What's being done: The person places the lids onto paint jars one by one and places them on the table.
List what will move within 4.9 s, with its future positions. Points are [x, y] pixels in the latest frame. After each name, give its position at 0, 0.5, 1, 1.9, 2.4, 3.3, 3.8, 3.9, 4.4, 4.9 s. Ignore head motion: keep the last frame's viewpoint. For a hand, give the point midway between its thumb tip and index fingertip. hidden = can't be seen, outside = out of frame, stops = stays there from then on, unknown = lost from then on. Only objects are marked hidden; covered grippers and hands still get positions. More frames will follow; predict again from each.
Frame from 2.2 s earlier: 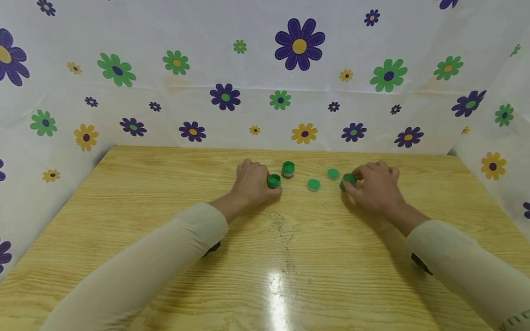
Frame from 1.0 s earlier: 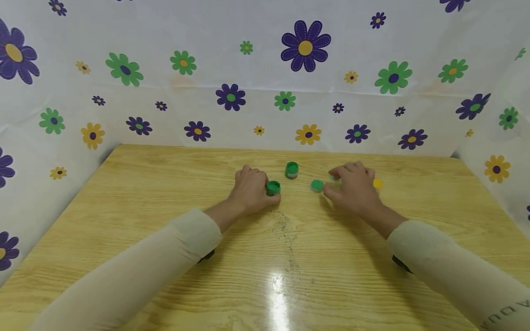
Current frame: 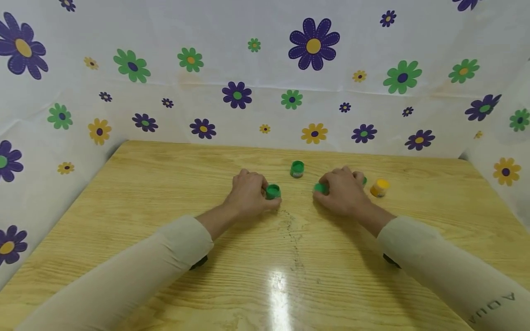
green paint jar: [273, 192] [279, 198] [290, 217] [295, 225] [295, 225] [299, 232] stops
green jar lid: [320, 188] [311, 199] [311, 212] [317, 214] [309, 222] [304, 228] stops
left hand: [265, 197] [270, 202] [278, 219] [283, 225] [287, 225] [289, 231] stops
right hand: [306, 186] [296, 197] [296, 209] [302, 211] [298, 219] [292, 226] [290, 225] [290, 225] [293, 226] [293, 221]

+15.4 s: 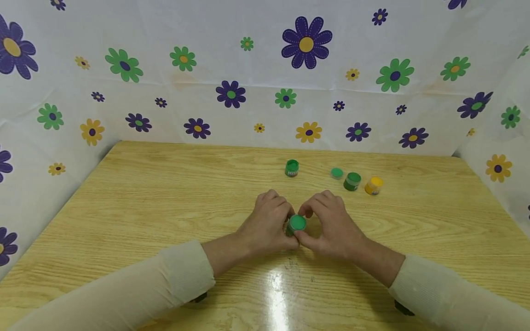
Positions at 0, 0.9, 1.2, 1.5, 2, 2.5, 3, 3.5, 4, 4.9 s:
green paint jar: [296, 228] [291, 221] [289, 221] [293, 225] [294, 227] [300, 222] [339, 211] [379, 203] [398, 198] [396, 196]
green jar lid: [297, 222] [292, 217] [290, 217] [294, 222] [294, 224] [301, 218] [338, 206] [378, 199] [398, 194] [398, 193]
left hand: [284, 227] [280, 222] [279, 219] [281, 223] [281, 228] [285, 225] [283, 202] [282, 180] [280, 176] [276, 177]
right hand: [289, 221] [291, 220] [289, 213] [285, 218] [284, 222] [290, 219] [324, 207] [362, 202] [379, 195] [382, 182]

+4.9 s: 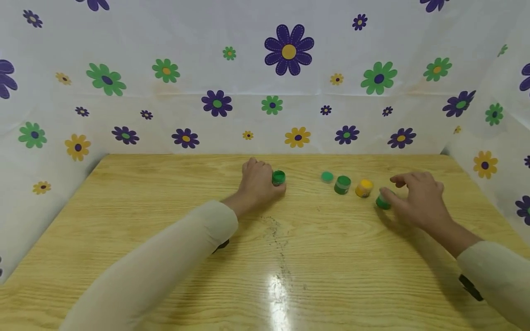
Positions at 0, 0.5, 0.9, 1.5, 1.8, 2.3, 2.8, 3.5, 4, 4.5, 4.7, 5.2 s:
green paint jar: [278, 178] [268, 184] [247, 190] [219, 208] [214, 214] [213, 216] [225, 216] [247, 216] [272, 225] [285, 228] stops
green jar lid: [327, 177] [327, 177] [327, 177] [327, 177] [325, 176] [326, 176] [315, 179] [303, 199] [297, 214] [290, 221] stops
left hand: [266, 183] [257, 189] [241, 194] [215, 211] [210, 215] [209, 218] [220, 217] [241, 217] [263, 226] [275, 230] stops
right hand: [371, 184] [341, 171] [320, 168] [309, 171] [309, 174] [314, 174] [302, 178] [290, 197] [283, 212] [277, 220] stops

